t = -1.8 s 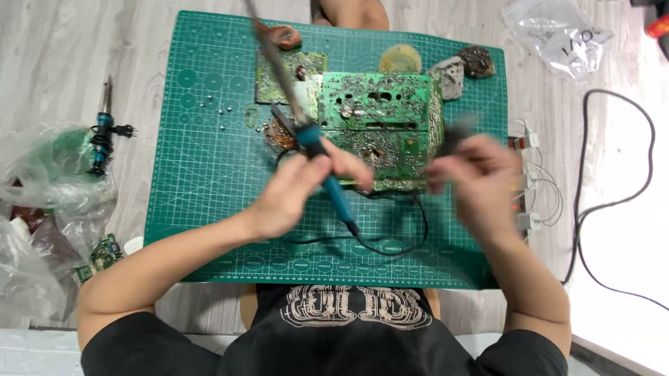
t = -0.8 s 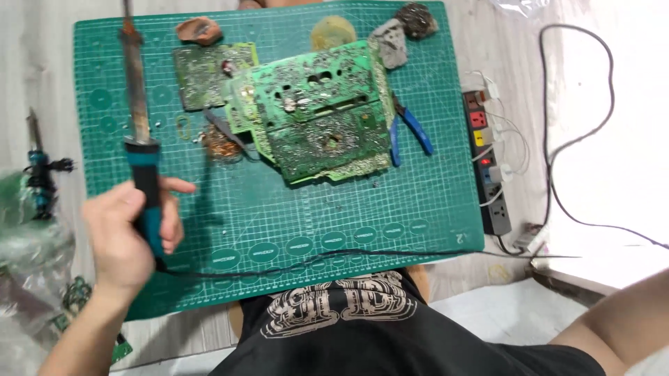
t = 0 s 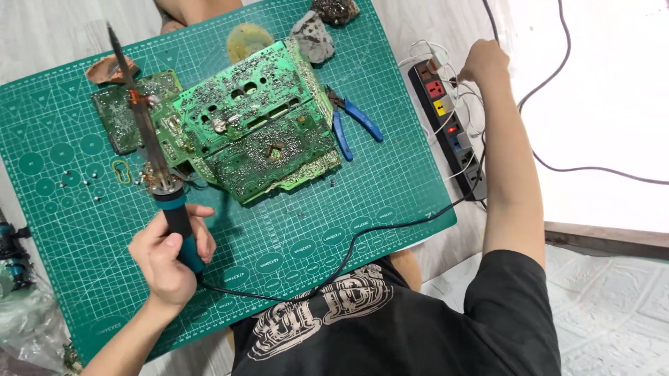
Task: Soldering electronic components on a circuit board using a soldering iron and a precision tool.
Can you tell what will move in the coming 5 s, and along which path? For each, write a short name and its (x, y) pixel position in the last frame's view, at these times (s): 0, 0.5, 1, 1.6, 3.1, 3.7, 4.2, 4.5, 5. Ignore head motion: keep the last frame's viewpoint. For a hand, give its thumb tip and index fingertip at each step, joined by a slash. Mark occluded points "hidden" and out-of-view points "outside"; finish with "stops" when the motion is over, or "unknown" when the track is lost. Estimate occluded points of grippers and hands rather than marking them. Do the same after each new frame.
teal and black soldering iron: (169, 197) (174, 198) (177, 199) (168, 205) (162, 200) (175, 206) (187, 186) (168, 192) (168, 183)
black power plug with cord: (457, 79) (441, 81) (438, 83) (434, 83) (425, 101) stops
left hand: (175, 234)/(202, 219) (178, 235)/(206, 211) (179, 236)/(206, 209) (174, 240)/(195, 208) (158, 240)/(177, 202) (173, 247)/(183, 213) (203, 236)/(177, 202) (199, 233)/(168, 206) (208, 233)/(171, 195)
right hand: (462, 80)/(476, 67) (450, 79)/(460, 75) (445, 83)/(453, 78) (450, 83)/(449, 82) (439, 95)/(453, 89) (460, 74)/(469, 76) unknown

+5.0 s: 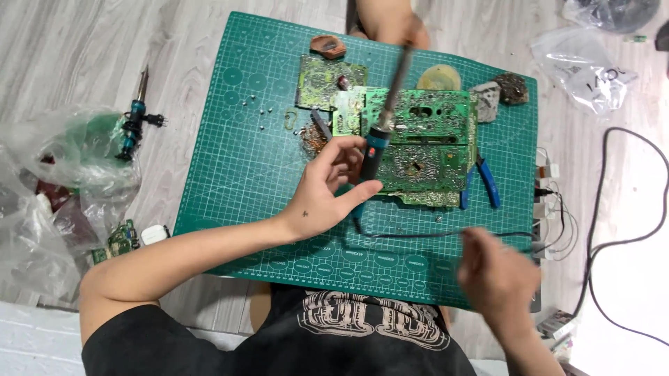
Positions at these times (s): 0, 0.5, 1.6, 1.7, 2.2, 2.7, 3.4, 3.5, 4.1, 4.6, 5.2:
teal and black soldering iron: (378, 138) (513, 65) (591, 126) (590, 129) (554, 136) (509, 142) (511, 148) (509, 146) (499, 140) stops
left hand: (377, 190)/(374, 147) (547, 121)/(546, 91) (626, 178)/(604, 171) (623, 188)/(596, 176) (373, 161)/(385, 160) (292, 79)/(291, 71) (289, 78)/(292, 72) (289, 78)/(292, 73) (288, 78)/(294, 74) stops
right hand: (471, 232)/(470, 223) (521, 230)/(543, 229) (660, 174)/(614, 131) outside/(622, 127) (589, 126)/(570, 145) (525, 132)/(527, 144) (529, 136)/(529, 146) (524, 137)/(525, 140) (504, 149)/(519, 138) (516, 132)/(515, 134) (523, 127)/(519, 140)

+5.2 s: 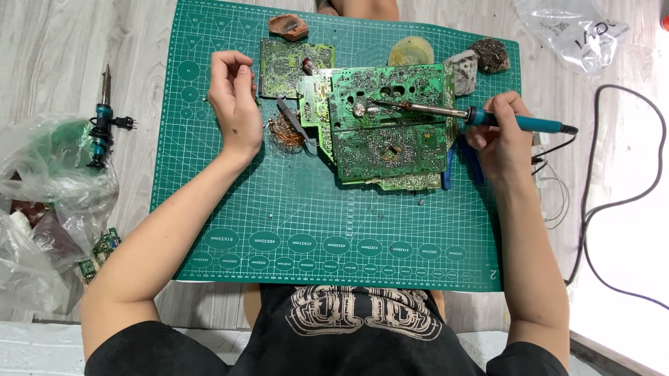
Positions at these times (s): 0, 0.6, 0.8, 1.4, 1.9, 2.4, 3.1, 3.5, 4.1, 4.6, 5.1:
teal and black soldering iron: (475, 116) (476, 130) (472, 130) (473, 127) (472, 129) (472, 128) (490, 121) (488, 119) (492, 119) (490, 121) (501, 117)
left hand: (246, 69)/(252, 65) (252, 71)/(258, 67) (255, 72)/(260, 69) (258, 72)/(264, 71) (257, 71)/(262, 69) (257, 72)/(263, 70) (256, 72)/(265, 72) (272, 78)/(282, 84) (333, 154)/(328, 92) (350, 194)/(355, 103) (345, 184)/(350, 94)
right hand: (500, 97)/(498, 111) (496, 111)/(498, 118) (495, 110)/(495, 120) (494, 107)/(495, 118) (492, 108)/(493, 118) (493, 108)/(494, 119) (515, 98)/(507, 116) (509, 94)/(508, 117) (515, 93)/(513, 117) (513, 94)/(512, 120) (516, 98)/(515, 125)

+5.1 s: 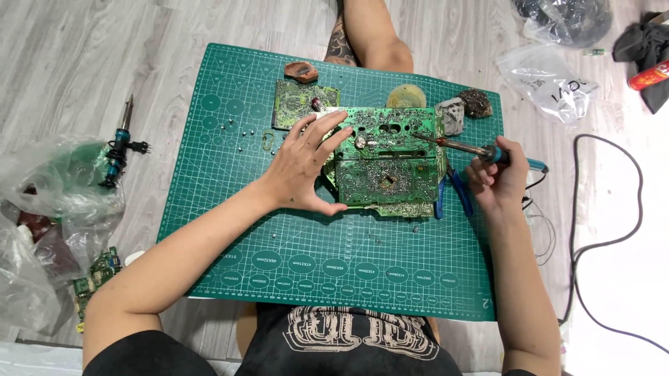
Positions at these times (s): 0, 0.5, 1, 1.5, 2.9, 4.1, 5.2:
teal and black soldering iron: (490, 154) (492, 159) (488, 154) (497, 160) (499, 162) (479, 168) (484, 169)
left hand: (349, 209)/(356, 128) (350, 211)/(354, 125) (351, 209)/(356, 127) (353, 209)/(357, 128) (354, 207)/(360, 128) (330, 143)/(322, 110) (328, 141)/(322, 113)
right hand: (503, 138)/(503, 161) (502, 139)/(503, 161) (510, 144)/(503, 161) (512, 143)/(507, 165) (527, 136)/(506, 169) (494, 154)/(499, 163) (502, 156)/(507, 167)

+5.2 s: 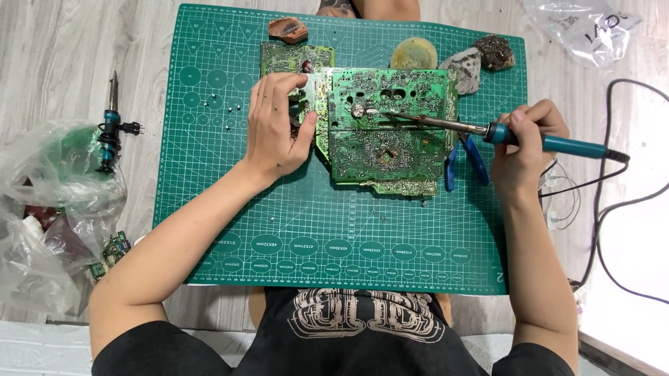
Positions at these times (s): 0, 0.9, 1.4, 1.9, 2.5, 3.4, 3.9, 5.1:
right hand: (518, 117)/(524, 130) (518, 107)/(522, 125) (524, 102)/(523, 119) (523, 97)/(521, 123) (516, 100)/(512, 123) stops

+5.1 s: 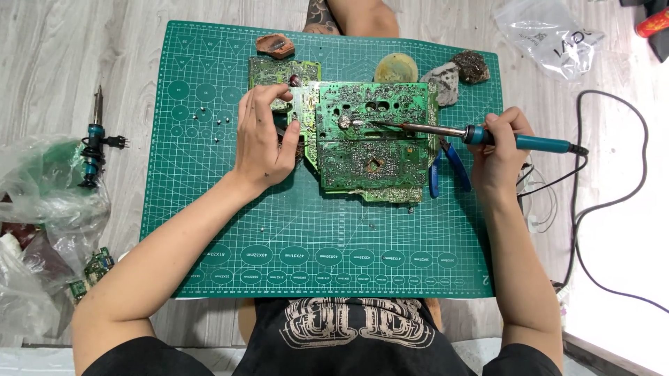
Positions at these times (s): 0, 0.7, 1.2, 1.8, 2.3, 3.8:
teal and black soldering iron: (474, 135) (480, 128) (489, 125) (484, 124) (484, 121) (488, 141)
left hand: (296, 121)/(290, 85) (296, 121)/(293, 88) (298, 118)/(294, 84) (296, 118)/(294, 87) (294, 116)/(289, 86) (266, 109)/(284, 108)
right hand: (493, 111)/(492, 131) (501, 107)/(497, 129) (514, 107)/(507, 128) (510, 106)/(497, 121) (511, 104)/(499, 119) (520, 113)/(509, 126)

